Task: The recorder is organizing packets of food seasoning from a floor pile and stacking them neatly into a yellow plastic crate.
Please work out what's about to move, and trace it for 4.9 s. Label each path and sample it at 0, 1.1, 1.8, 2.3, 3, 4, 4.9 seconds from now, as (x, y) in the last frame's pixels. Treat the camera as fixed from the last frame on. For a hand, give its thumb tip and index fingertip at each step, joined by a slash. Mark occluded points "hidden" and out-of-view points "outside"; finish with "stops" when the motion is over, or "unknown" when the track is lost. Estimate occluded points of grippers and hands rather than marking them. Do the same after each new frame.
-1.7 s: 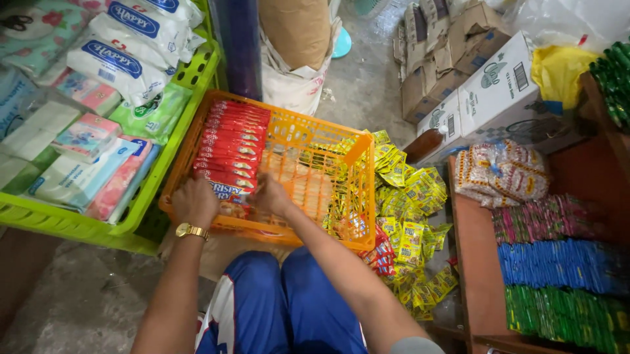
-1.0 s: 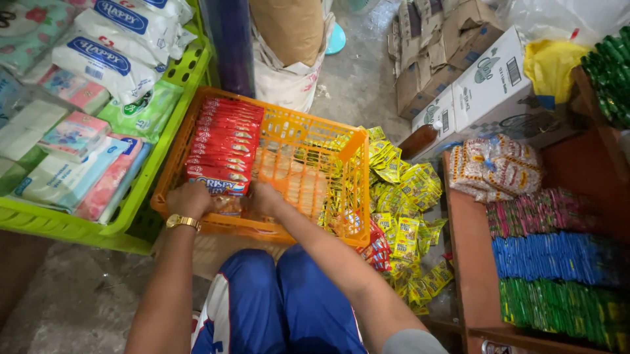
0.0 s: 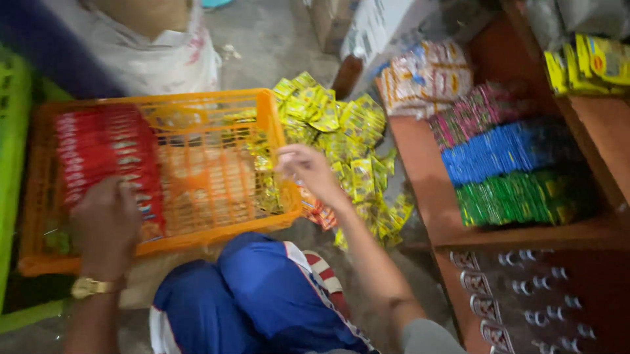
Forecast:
red Crispy Fry seasoning packet: (141, 214) (125, 234) (125, 234) (125, 234) (125, 234) hidden hidden
red Crispy Fry seasoning packet: hidden (314, 188) (338, 206) (379, 210) (319, 174) (109, 240) (118, 234)
left hand: (128, 186)/(126, 186) (323, 197)/(322, 197) (328, 203)/(325, 200) (360, 209)/(359, 207) (284, 157)/(286, 153) (56, 232)/(52, 216) (67, 229)/(63, 217)
right hand: (286, 160)/(279, 154) (323, 200)/(329, 202) (353, 209)/(352, 203) (392, 206)/(390, 203) (339, 179)/(337, 169) (136, 230)/(137, 221) (155, 247)/(155, 232)

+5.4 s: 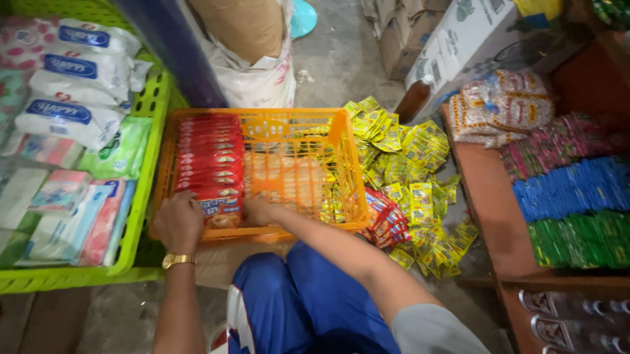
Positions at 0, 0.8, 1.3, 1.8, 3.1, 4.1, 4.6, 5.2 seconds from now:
red Crispy Fry seasoning packet: (367, 201) (367, 201) (367, 201) (368, 211) (432, 236) (208, 195) (218, 220) (212, 220)
left hand: (193, 200)/(193, 194) (216, 194)/(216, 188) (457, 208)/(463, 196) (402, 223)/(397, 221) (428, 223)/(425, 223) (175, 212)/(170, 202) (186, 211)/(184, 202) (204, 221)/(204, 222)
right hand: (239, 231)/(230, 214) (362, 199)/(358, 188) (443, 215)/(438, 209) (389, 230)/(388, 226) (460, 241)/(461, 228) (230, 203)/(226, 193) (230, 206)/(232, 196) (236, 226)/(232, 219)

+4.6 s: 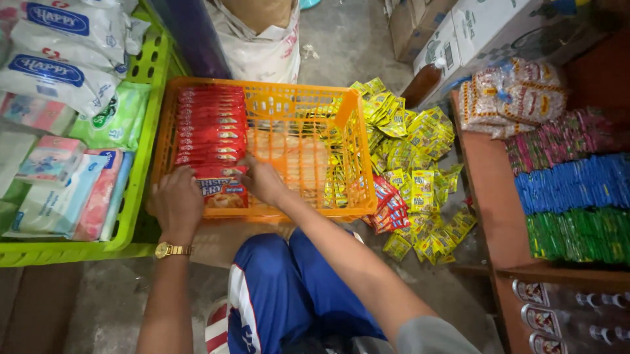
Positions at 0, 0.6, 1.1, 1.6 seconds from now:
left hand: (193, 179)/(192, 171) (210, 191)/(210, 192) (205, 189)/(207, 186) (207, 188)/(210, 173)
right hand: (237, 178)/(239, 168) (242, 198)/(238, 191) (237, 202)/(236, 195) (251, 193)/(243, 183)

